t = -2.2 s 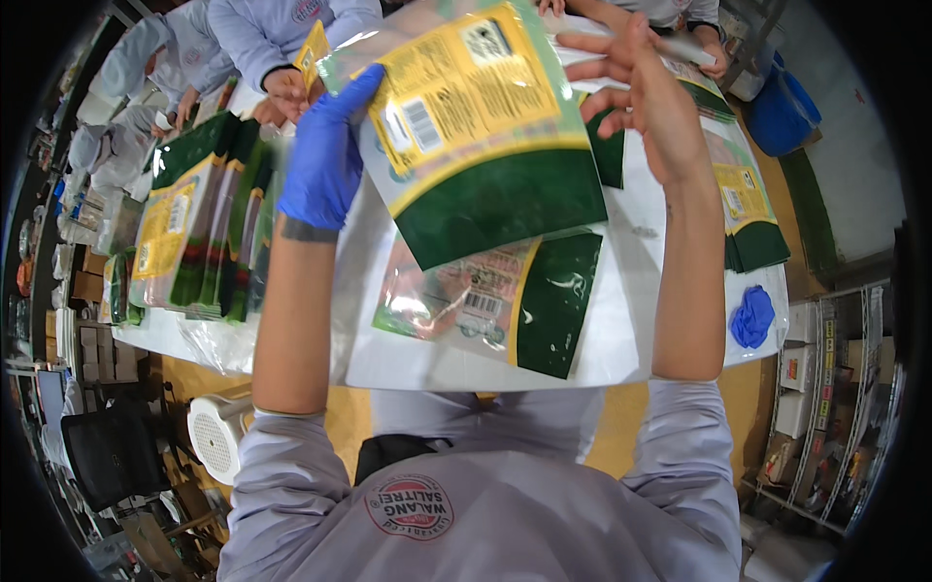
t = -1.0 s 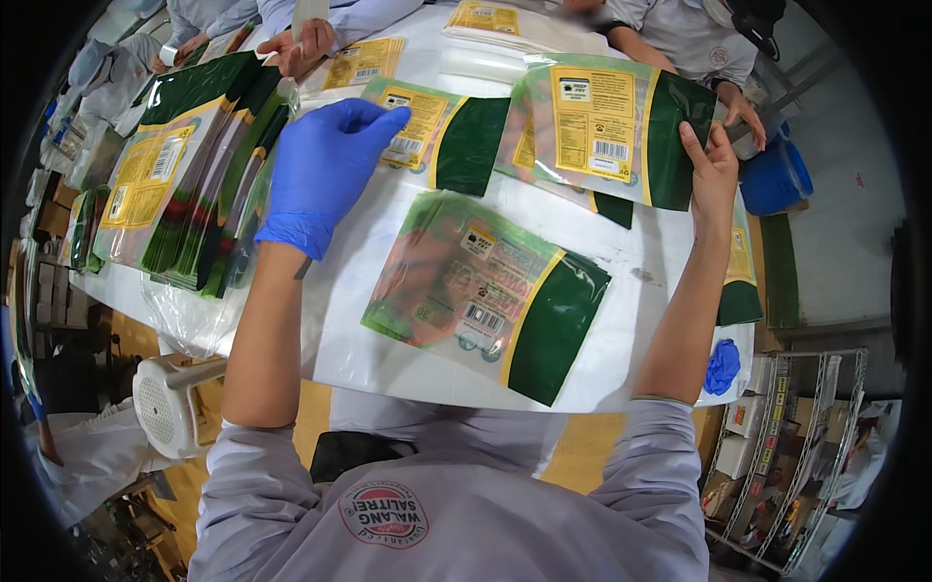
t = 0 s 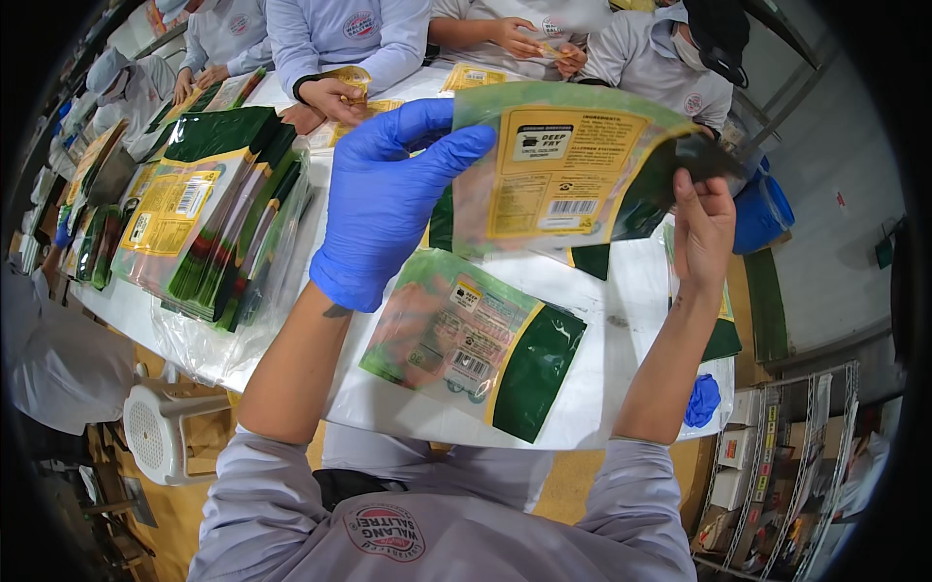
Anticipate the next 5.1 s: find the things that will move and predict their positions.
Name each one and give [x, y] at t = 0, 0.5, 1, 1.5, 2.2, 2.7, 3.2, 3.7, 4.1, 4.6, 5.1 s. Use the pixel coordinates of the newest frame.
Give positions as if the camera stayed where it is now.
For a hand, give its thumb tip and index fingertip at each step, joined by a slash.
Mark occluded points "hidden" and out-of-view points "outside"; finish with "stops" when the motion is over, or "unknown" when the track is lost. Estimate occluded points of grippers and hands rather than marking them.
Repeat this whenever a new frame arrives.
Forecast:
green pouch with yellow label: [440, 226] [440, 226] [440, 226] [440, 226] [440, 226] [440, 226] [440, 226] [440, 226] [440, 226] [440, 226] [415, 235]
green pouch with yellow label: [575, 167] [559, 238] [595, 237] [586, 239] [619, 185] [553, 206] [521, 199] [538, 211] [519, 222] [561, 259] [432, 186]
left hand: [477, 134]/[477, 117] [546, 175]/[556, 157] [576, 189]/[571, 175] [577, 195]/[576, 174] [613, 189]/[608, 178] [468, 133]/[473, 110] [388, 96]/[391, 87] [462, 117]/[460, 119] [509, 131]/[494, 136] [544, 191]/[510, 137] [383, 185]/[360, 169]
right hand: [680, 172]/[688, 151] [587, 192]/[599, 165] [587, 203]/[608, 191] [587, 194]/[607, 179] [617, 184]/[642, 183] [556, 185]/[620, 161] [558, 172]/[584, 142] [650, 167]/[634, 145] [684, 184]/[677, 176] [667, 237]/[667, 214] [477, 175]/[493, 175]

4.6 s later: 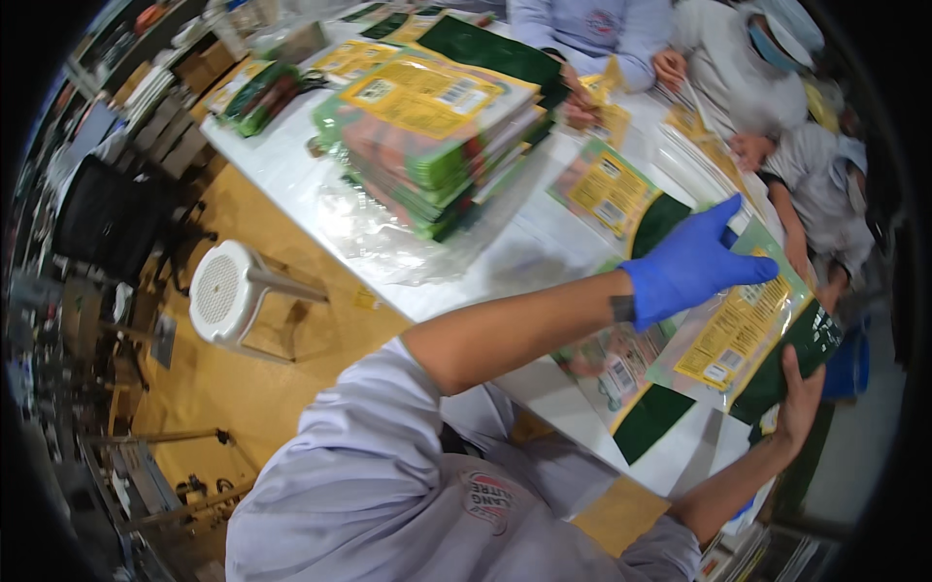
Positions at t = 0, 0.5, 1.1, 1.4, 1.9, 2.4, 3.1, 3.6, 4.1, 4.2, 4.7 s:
green pouch with yellow label: [623, 204] [611, 239] [628, 216] [705, 290] hidden hidden hidden hidden hidden hidden hidden
green pouch with yellow label: [746, 327] [646, 205] [652, 173] [722, 252] [698, 272] [697, 253] stops
left hand: [766, 272]/[744, 210] [604, 182]/[584, 156] [635, 149]/[626, 143] [713, 227]/[684, 208] [680, 220]/[682, 188] [683, 225]/[697, 191] [598, 360]/[633, 283] [627, 222]/[644, 193] [644, 296]/[676, 251] [626, 337]/[666, 282] [610, 349]/[639, 277]
right hand: [797, 349]/[802, 330] [685, 218]/[691, 223] [684, 203]/[685, 217] [751, 278]/[754, 294] [749, 303]/[749, 306] [762, 304]/[768, 302] [615, 389]/[639, 336] [783, 310]/[788, 306] [766, 311]/[763, 310] [704, 327]/[714, 304] [620, 376]/[653, 319]

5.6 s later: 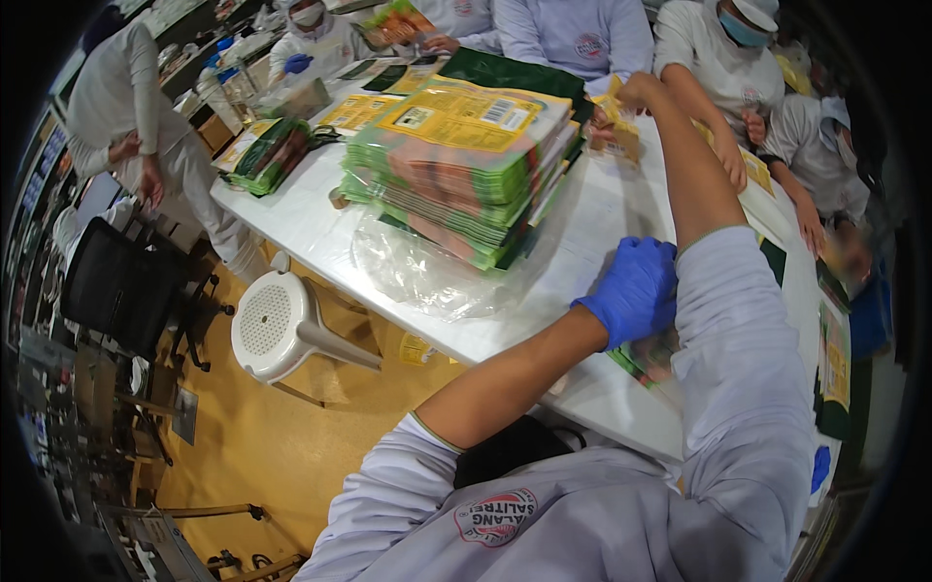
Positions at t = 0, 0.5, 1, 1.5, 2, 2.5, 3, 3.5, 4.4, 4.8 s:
yellow nutrition sticker label: [615, 108] [623, 94] [755, 295] [717, 322] [738, 335] [701, 329] [692, 339] [686, 343] [687, 353] [696, 341]
left hand: [668, 295]/[663, 275] [638, 273]/[637, 242] [643, 278]/[643, 241] [683, 313]/[675, 305] [654, 290]/[595, 229] [645, 460]/[676, 394] [641, 458]/[673, 393] [640, 458]/[674, 393] [641, 456]/[675, 373] [644, 450]/[674, 375]
right hand: [603, 88]/[622, 90] [647, 77]/[649, 74] [762, 269]/[756, 244] [720, 330]/[724, 303] [746, 328]/[749, 309] [694, 351]/[693, 320] [684, 361]/[688, 326] [680, 363]/[688, 335] [683, 363]/[687, 340] [684, 356]/[735, 314]

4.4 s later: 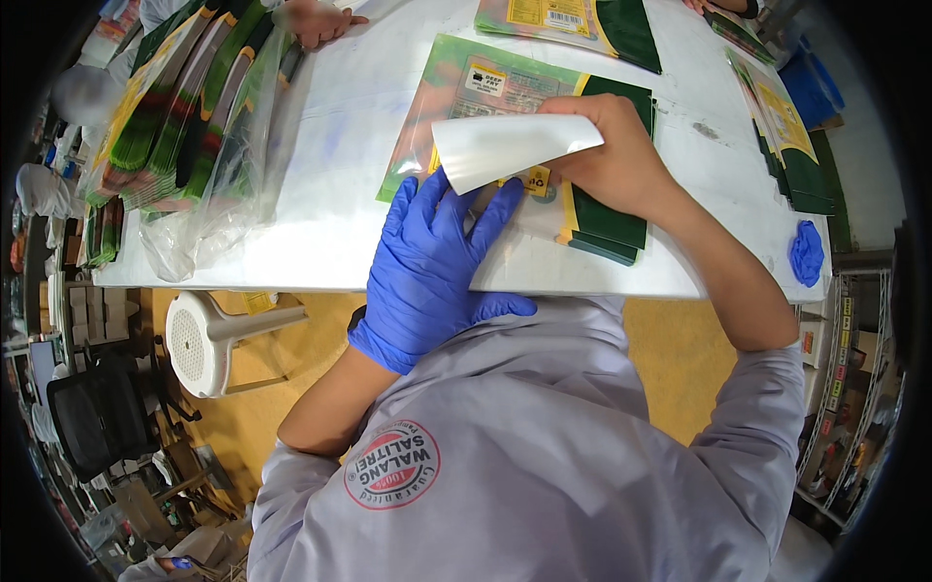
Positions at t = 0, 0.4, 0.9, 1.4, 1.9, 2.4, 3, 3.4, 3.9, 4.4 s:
green and clear printed pouch: [517, 145] [517, 145] [517, 145] [536, 138] [555, 156] [545, 152] [537, 151] [534, 134] [541, 150] [542, 128]
yellow nutrition sticker label: [510, 148] [504, 126] [493, 112] [516, 123] [540, 140] [517, 147] [513, 140] [525, 118] [520, 135] [516, 114]
left hand: [526, 305]/[516, 182] [527, 297]/[515, 184] [535, 296]/[516, 181] [465, 127]/[425, 60] outside/[436, 37] [474, 59]/[461, 72] [552, 274]/[553, 179] [562, 306]/[568, 200] [558, 306]/[560, 203] [505, 25]/[461, 28]
right hand: [532, 164]/[526, 133] [523, 154]/[582, 75] [476, 137]/[476, 121] [509, 75]/[516, 60] [602, 89]/[597, 73] [576, 126]/[564, 118] [552, 122]/[550, 100] [593, 56]/outside [604, 79]/[584, 78] [598, 94]/[584, 80]

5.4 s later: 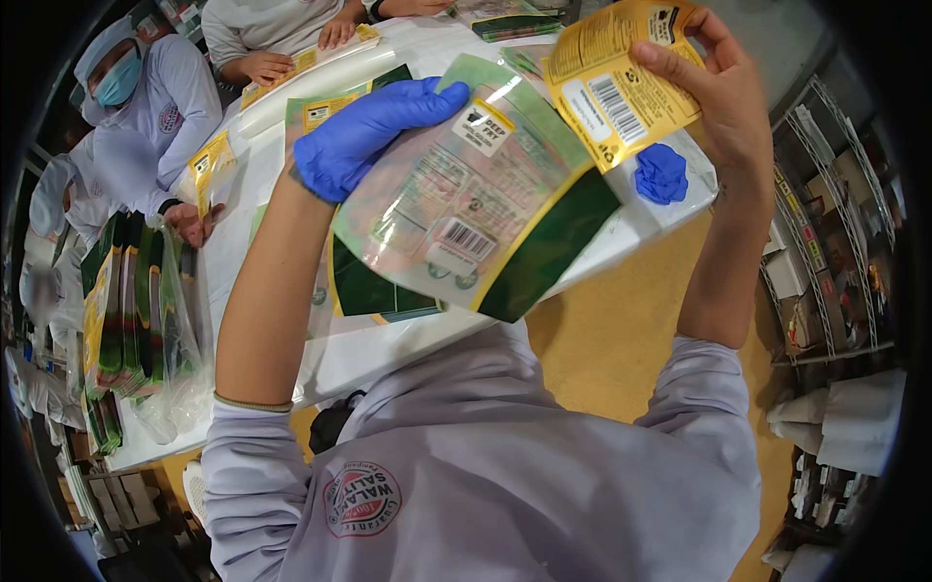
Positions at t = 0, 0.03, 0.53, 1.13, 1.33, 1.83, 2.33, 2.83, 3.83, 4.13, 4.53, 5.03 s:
green and clear printed pouch: [473, 189] [504, 193] [522, 198] [540, 253] [536, 251] [533, 249] [531, 250] [533, 248] [549, 250] [546, 244] [550, 241] [585, 234]
yellow nutrition sticker label: [623, 80] [626, 90] [556, 122] [559, 190] [540, 205] [535, 206] [536, 206] [536, 207] [545, 214] [556, 203] [539, 218] [565, 217]
left hand: [459, 93]/[481, 107] [482, 98]/[499, 113] [469, 157]/[479, 108] [493, 286]/[471, 200] [498, 288]/[471, 192] [496, 293]/[470, 172] [501, 296]/[450, 179] [497, 297]/[486, 183] [503, 267]/[479, 190] [499, 267]/[468, 193] [501, 266]/[467, 192] [515, 264]/[471, 181]
right hand: [648, 47]/[661, 18] [644, 59]/[656, 29] [567, 108]/[586, 79] [566, 170]/[588, 149] [544, 180]/[567, 154] [536, 186]/[559, 159] [536, 185]/[560, 159] [535, 191]/[563, 165] [621, 115]/[665, 107] [532, 176]/[494, 172] [670, 200]/[647, 207] [665, 236]/[673, 235]

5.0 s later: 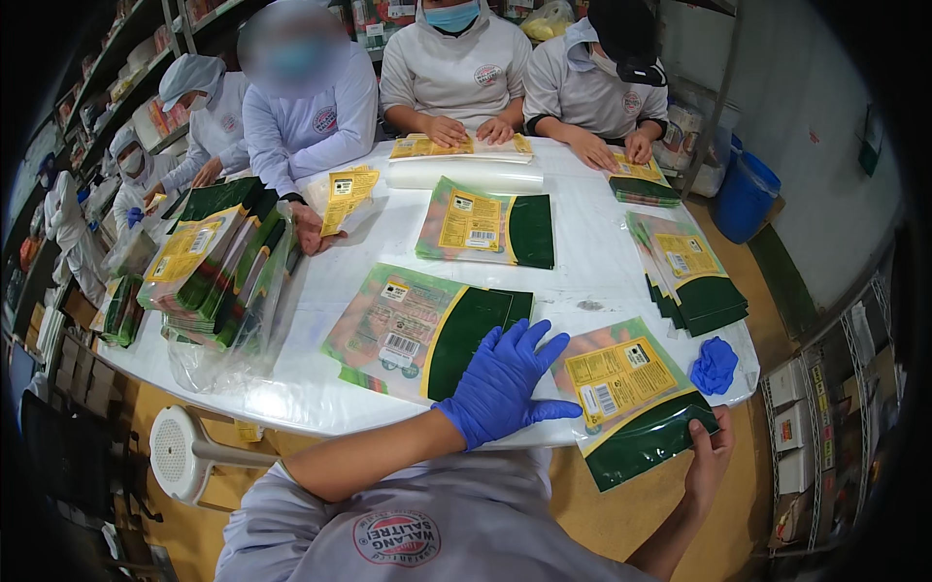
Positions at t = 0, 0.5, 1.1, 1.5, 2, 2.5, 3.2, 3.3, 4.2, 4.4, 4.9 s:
green and clear printed pouch: [629, 400] [643, 542] [519, 198] [494, 225] [491, 238] stops
yellow nutrition sticker label: [619, 381] [634, 543] [499, 179] [473, 215] [474, 221] [474, 221] [474, 221] [474, 221] [474, 221] [474, 221] hidden
stack of green and clear pouches: [425, 335] [425, 335] [425, 335] [425, 335] [438, 348] [444, 352] [636, 346] [627, 354] [616, 332] stops
green and clear printed pouch: [418, 330] [418, 330] [418, 330] [418, 330] [430, 341] [444, 346] [636, 337] [627, 333] [451, 354] stops
yellow nutrition sticker label: [348, 198] [348, 198] [348, 198] [348, 198] [348, 198] [348, 198] [348, 198] [348, 198] [348, 198] [364, 196] [409, 285]
left hand: [571, 411]/[563, 332] [599, 514]/[647, 447] [453, 167]/[455, 167] [451, 187]/[423, 182] [363, 276]/[346, 282] [414, 296]/[385, 304] [597, 312]/[575, 274] [583, 311]/[565, 274] [416, 391]/[395, 329] [417, 387]/[377, 313] [401, 374]/[367, 339]
right hand: [694, 420]/[701, 421] [773, 524]/[756, 532] [699, 362]/[700, 331] [616, 354]/[620, 346] [532, 326]/[552, 338] [511, 321]/[538, 318] [692, 331]/[709, 318] [703, 324]/[730, 313] [383, 207]/[419, 231] [366, 199]/[386, 227] [418, 292]/[442, 306]

